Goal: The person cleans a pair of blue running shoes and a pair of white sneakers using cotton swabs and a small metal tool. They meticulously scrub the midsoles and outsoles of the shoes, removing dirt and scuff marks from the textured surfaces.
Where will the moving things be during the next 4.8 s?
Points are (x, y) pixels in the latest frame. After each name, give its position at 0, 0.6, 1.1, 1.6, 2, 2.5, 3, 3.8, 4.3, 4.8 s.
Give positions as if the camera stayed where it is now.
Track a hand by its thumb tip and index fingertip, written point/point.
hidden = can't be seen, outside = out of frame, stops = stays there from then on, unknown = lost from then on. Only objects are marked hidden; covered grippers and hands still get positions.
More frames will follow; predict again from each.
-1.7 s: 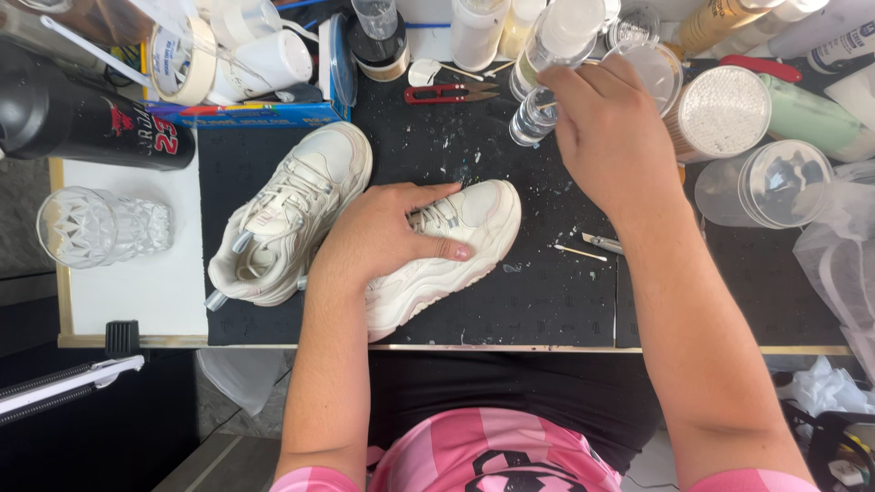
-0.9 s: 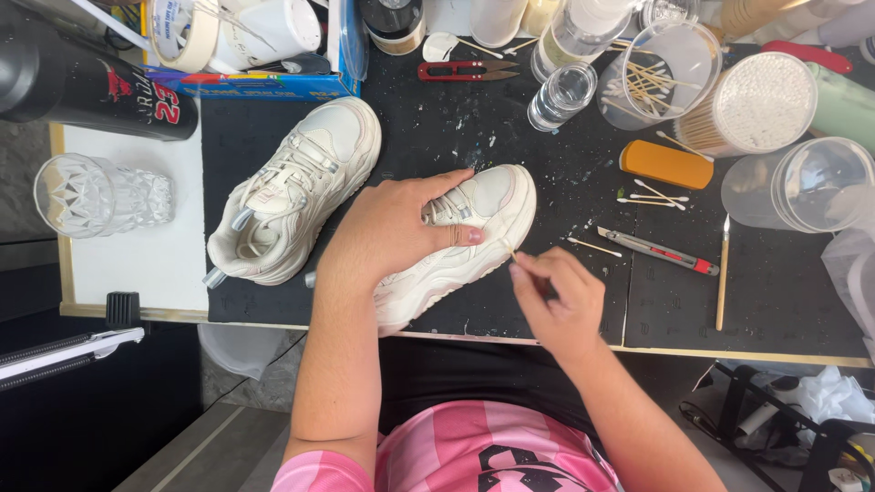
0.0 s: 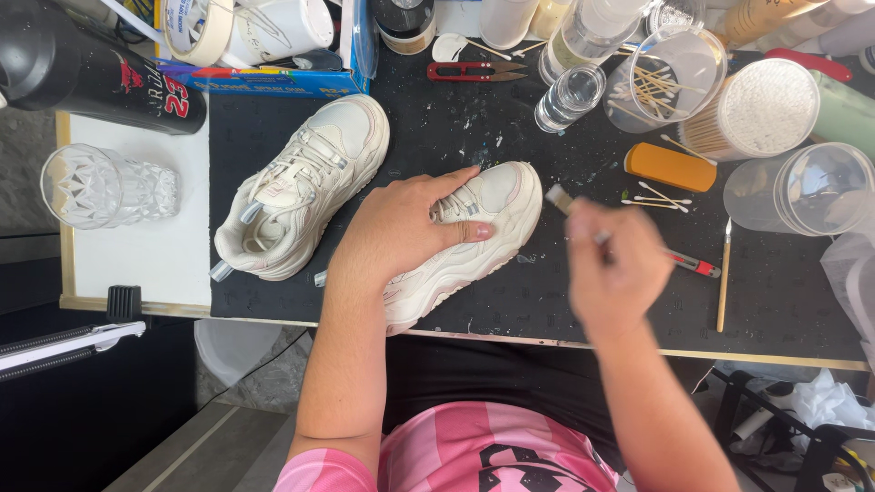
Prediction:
cotton swab: (565, 204) (543, 228) (527, 246) (492, 270) (522, 245) (611, 171) stops
gray and red utility knife: (684, 260) (684, 260) (684, 260) (684, 260) (684, 260) (668, 255) (628, 262) (549, 242) stops
left hand: (493, 239)/(475, 168) (496, 244)/(476, 169) (491, 237)/(475, 168) (489, 237)/(474, 170) (490, 241)/(475, 171) (491, 230)/(463, 161) (489, 218)/(454, 149) stops
right hand: (577, 211)/(579, 209) (595, 87)/(593, 87) (530, 255)/(534, 248) (506, 271)/(512, 268) (536, 250)/(536, 244) (627, 235)/(644, 217) (603, 260)/(609, 245) (529, 240)/(534, 225) stops

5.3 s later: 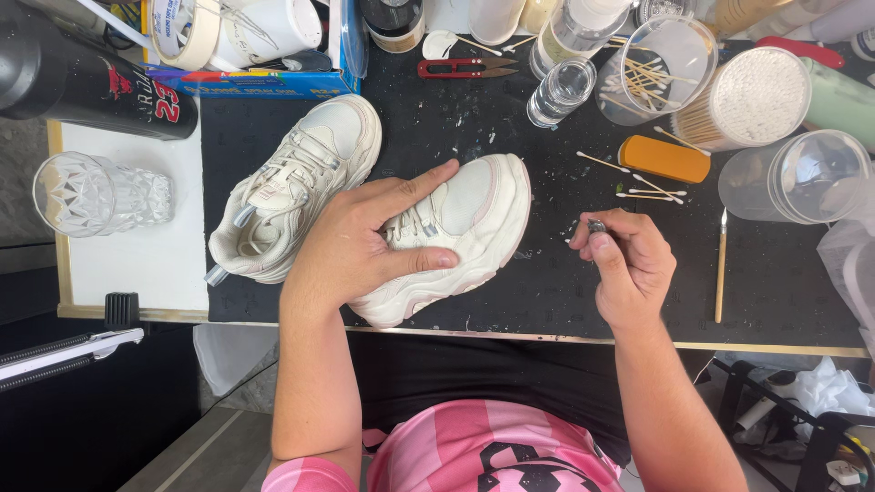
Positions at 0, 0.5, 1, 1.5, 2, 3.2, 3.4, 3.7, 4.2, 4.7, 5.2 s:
cotton swab: (607, 243) (607, 243) (607, 243) (625, 216) (638, 197) (572, 214) (560, 223) (555, 206) (568, 197) (630, 69) (574, 165)
gray and red utility knife: (604, 232) (633, 225) (661, 218) (690, 213) stops
left hand: (455, 269)/(455, 165) (470, 268)/(476, 192) (465, 256)/(501, 193) (498, 282)/(501, 161) (485, 278)/(491, 163) (477, 292)/(504, 181) (479, 292)/(506, 178) (478, 293)/(505, 179) (474, 294)/(501, 181) (497, 191)/(494, 186) (497, 188)/(493, 186)
right hand: (595, 234)/(589, 223) (598, 222)/(594, 199) (620, 226)/(623, 203) (597, 239)/(604, 229) (612, 206)/(615, 201) (567, 223)/(576, 213) (545, 234)/(550, 223) (544, 222)/(546, 216) (564, 203)/(566, 202) (604, 70)/(610, 76) (607, 108)/(609, 113)

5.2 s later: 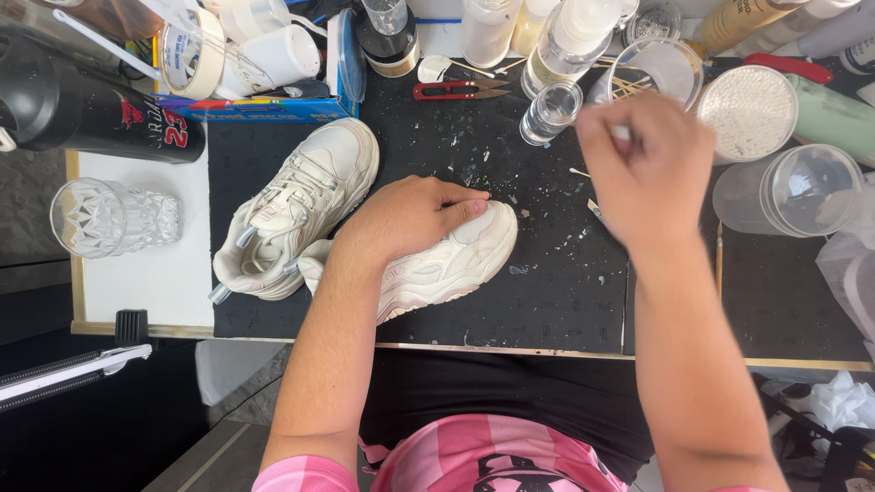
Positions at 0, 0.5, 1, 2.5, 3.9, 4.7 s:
cotton swab: (556, 180) (529, 242) (532, 220) (567, 210) stops
gray and red utility knife: (597, 212) (597, 212) (597, 212) (542, 236) (661, 197) (554, 255)
orange oblong block: (657, 175) (657, 175) (657, 175) (657, 175) (653, 170) (515, 267)
left hand: (485, 208)/(484, 204) (484, 212)/(484, 204) (487, 214)/(488, 202) (496, 277)/(493, 224) (485, 286)/(502, 230) (495, 279)/(494, 231)
right hand: (586, 130)/(588, 135) (537, 248)/(536, 241) (542, 227)/(540, 222) (540, 238)/(543, 226) (658, 199)/(666, 173) (523, 261)/(531, 226)

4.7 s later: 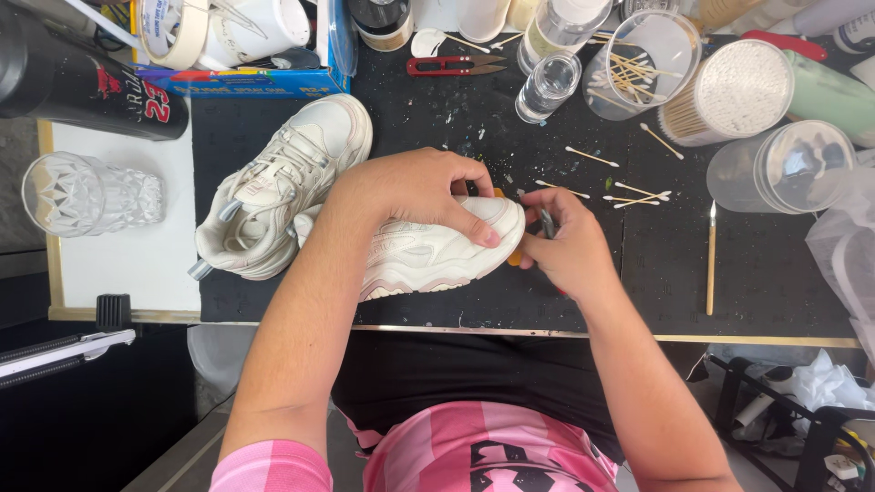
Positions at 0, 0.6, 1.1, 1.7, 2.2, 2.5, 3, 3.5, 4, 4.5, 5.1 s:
gray and red utility knife: (548, 227) (553, 224) (554, 228) (553, 227) (551, 226) (552, 232) (550, 244) (555, 239) (548, 258) (547, 258) (550, 252)
right hand: (516, 236)/(524, 200) (543, 219)/(541, 214) (528, 219)/(535, 213) (527, 217)/(533, 213) (527, 218)/(532, 212) (527, 223)/(532, 217) (529, 229)/(533, 223) (531, 228)/(535, 221) (527, 239)/(532, 231) stops

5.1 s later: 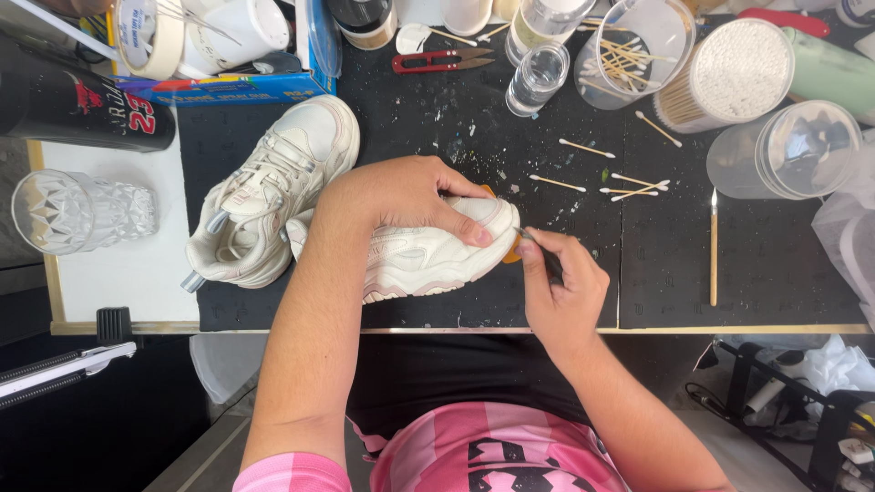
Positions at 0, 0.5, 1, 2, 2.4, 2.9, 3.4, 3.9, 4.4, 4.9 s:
gray and red utility knife: (547, 256) (538, 270) (545, 257) (562, 241) (562, 231) (562, 229) (569, 226) (563, 225) (560, 221) (556, 222)
right hand: (525, 243)/(530, 234) (519, 250)/(523, 240) (523, 243)/(529, 235) (517, 251)/(523, 242) (518, 253)/(525, 239) (515, 248)/(523, 238) (533, 228)/(537, 220) (524, 223)/(530, 218) stops

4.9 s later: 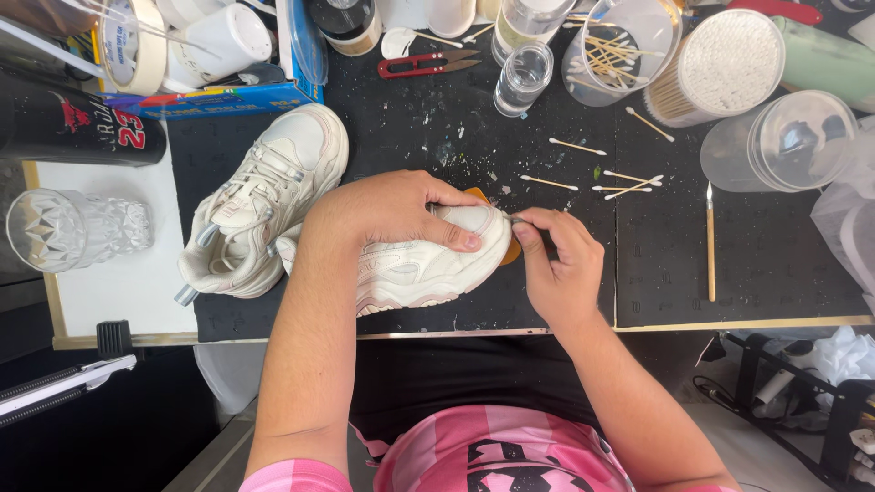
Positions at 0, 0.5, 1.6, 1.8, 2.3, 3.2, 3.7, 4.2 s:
cotton swab: (550, 183) (550, 183) (554, 177) (548, 180) (588, 106) (553, 194) (537, 233) (536, 221)
gray and red utility knife: (541, 234) (545, 235) (607, 258) stops
right hand: (517, 223)/(521, 219) (516, 227)/(518, 221) (574, 197)/(580, 183) (563, 188)/(572, 181) (604, 128)/(614, 123) (570, 59)/(573, 51) (556, 236)/(553, 229) (555, 226)/(553, 221)

